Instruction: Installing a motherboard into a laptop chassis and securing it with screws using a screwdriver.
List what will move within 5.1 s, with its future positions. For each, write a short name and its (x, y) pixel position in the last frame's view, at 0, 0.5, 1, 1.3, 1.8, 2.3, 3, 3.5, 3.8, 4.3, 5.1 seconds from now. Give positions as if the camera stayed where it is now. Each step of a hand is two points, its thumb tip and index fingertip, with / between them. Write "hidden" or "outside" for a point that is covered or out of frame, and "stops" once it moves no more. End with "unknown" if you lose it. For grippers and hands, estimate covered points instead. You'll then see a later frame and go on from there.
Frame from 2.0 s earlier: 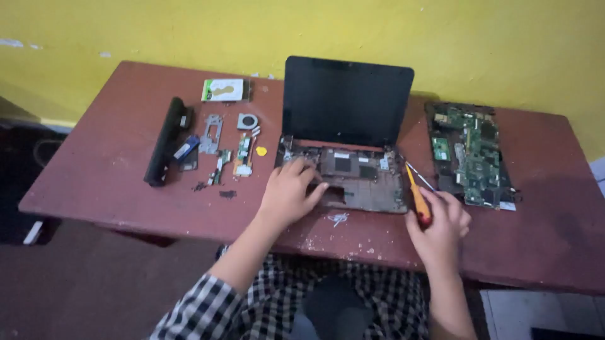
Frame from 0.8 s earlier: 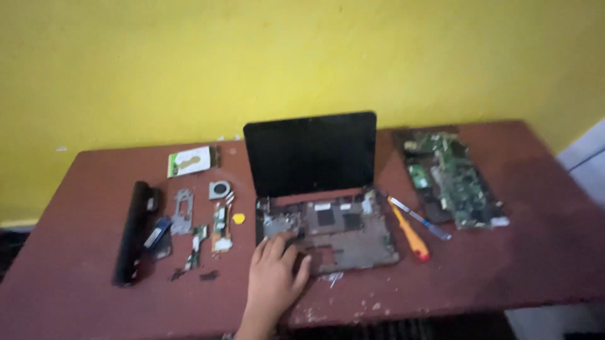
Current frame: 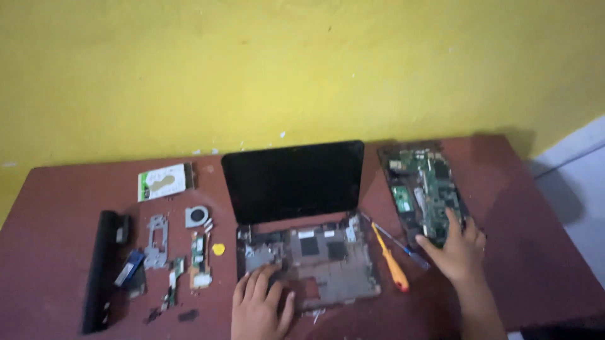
green laptop motherboard: (441, 196) (444, 206) (432, 273) (366, 242) (450, 228) (467, 230) (456, 243) (456, 247) (459, 253) (357, 252) (355, 254)
left hand: (292, 293)/(284, 289) (294, 302)/(285, 294) (301, 307)/(287, 292) (307, 318)/(289, 297) (304, 315)/(295, 303) (286, 282)/(272, 257) (263, 276)/(266, 266) (270, 275)/(256, 278) (258, 271)/(256, 276) (249, 254)/(247, 253) (232, 269)/(247, 268)
right hand: (420, 236)/(448, 208) (433, 248)/(459, 227) (430, 293)/(439, 275) (370, 310)/(383, 283) (449, 280)/(473, 252) (453, 260)/(463, 227) (449, 263)/(466, 233) (445, 267)/(461, 234) (430, 272)/(451, 239) (340, 275)/(357, 247) (341, 276)/(354, 246)

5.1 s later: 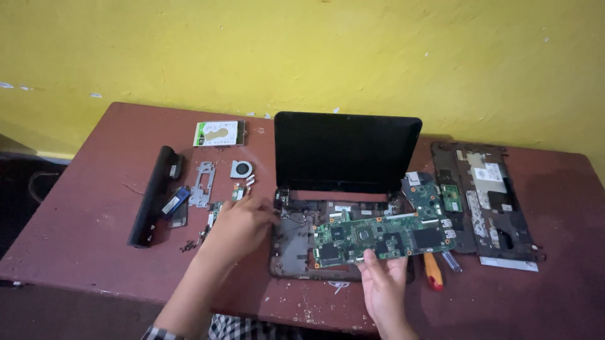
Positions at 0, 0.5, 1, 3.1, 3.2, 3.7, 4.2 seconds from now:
green laptop motherboard: (386, 236) (385, 235) (359, 265) (338, 260) (338, 262) (340, 259) (345, 256)
left hand: (263, 220)/(276, 224) (279, 232)/(288, 230) (271, 252)/(289, 241) (283, 270)/(279, 240) (283, 275)/(285, 237) (284, 262)/(285, 245) (275, 247)/(284, 238)
right hand: (367, 253)/(387, 228) (367, 252)/(385, 234) (340, 287)/(373, 254) unknown

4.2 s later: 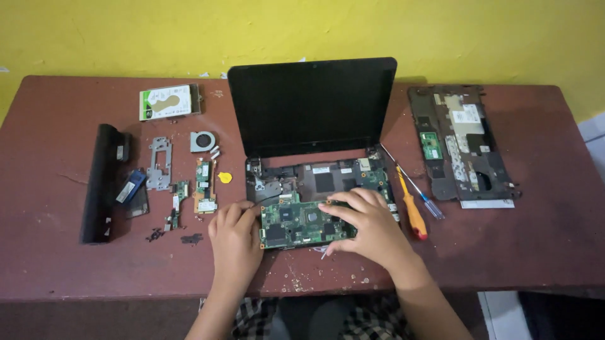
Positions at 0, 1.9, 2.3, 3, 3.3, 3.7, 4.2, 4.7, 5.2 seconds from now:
left hand: (251, 222)/(260, 211) (256, 208)/(262, 199) (256, 215)/(261, 207) (258, 222)/(264, 213) (258, 220)/(267, 207) (271, 220)/(266, 213) stops

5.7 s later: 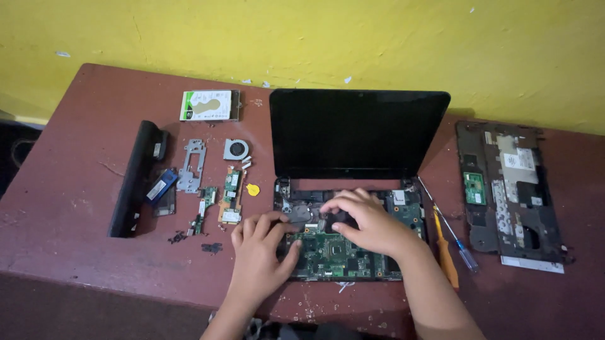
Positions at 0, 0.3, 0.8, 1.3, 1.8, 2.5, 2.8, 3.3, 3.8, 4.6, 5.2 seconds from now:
left hand: (299, 241)/(295, 231) (301, 244)/(289, 231) (294, 242)/(290, 234) (295, 242)/(291, 236) (297, 244)/(292, 240) (305, 251)/(297, 237) (306, 252)/(294, 237) (281, 255)/(278, 239) (296, 235)/(286, 230) (289, 226)/(289, 215) (283, 229)/(275, 224)
right hand: (337, 226)/(323, 214) (344, 278)/(349, 227) (359, 240)/(358, 228) (373, 230)/(388, 200) (428, 245)/(431, 229) (425, 267)/(427, 241) (376, 269)/(382, 230) (328, 284)/(345, 232) (326, 283)/(345, 234) stops

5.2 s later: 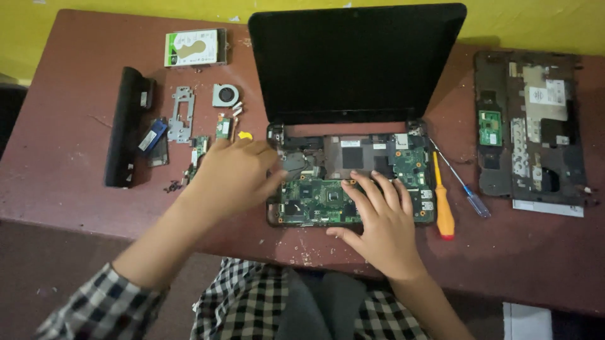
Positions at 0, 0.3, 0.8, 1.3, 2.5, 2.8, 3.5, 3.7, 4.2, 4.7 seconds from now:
green laptop motherboard: (355, 200) (343, 198) (329, 196) stops
orange screwdriver with red cap: (442, 204) (442, 204) (442, 204) (442, 204) (474, 293) (459, 291) (418, 285) (395, 279) (333, 210) (282, 208)
small black screw: hidden hidden hidden hidden (291, 268) (292, 276) (287, 253) (282, 249) hidden hidden
left hand: (277, 175)/(270, 171) (255, 233)/(248, 235) (179, 211)/(178, 203) (184, 187)/(183, 183) (290, 271)/(269, 263) (287, 276)/(256, 269) (286, 261)/(257, 263) (283, 254)/(260, 257) (273, 213)/(265, 191) (274, 230)/(271, 198)
right hand: (327, 229)/(343, 184) (322, 226)/(343, 186) (410, 217)/(428, 192) (451, 238)/(472, 205) (513, 274)/(462, 292) unknown

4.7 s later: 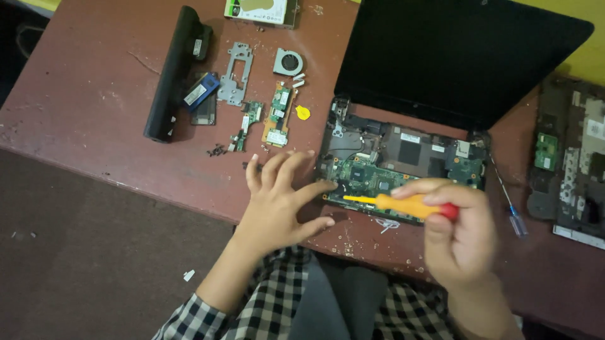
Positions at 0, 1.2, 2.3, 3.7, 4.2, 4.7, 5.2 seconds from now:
orange screwdriver with red cap: (405, 204) (334, 199) hidden (340, 202) (340, 200) (339, 198) (336, 207)
left hand: (336, 220)/(331, 185) (327, 208)/(325, 184) (332, 209)/(326, 180) (332, 206)/(325, 175) (333, 209)/(325, 175) (331, 208)/(323, 183) (331, 206)/(321, 167)
right hand: (436, 215)/(429, 196) (341, 209)/(319, 194) (319, 213)/(322, 207) (320, 212)/(314, 197) (321, 213)/(312, 200) (329, 211)/(315, 189) (337, 211)/(305, 194)

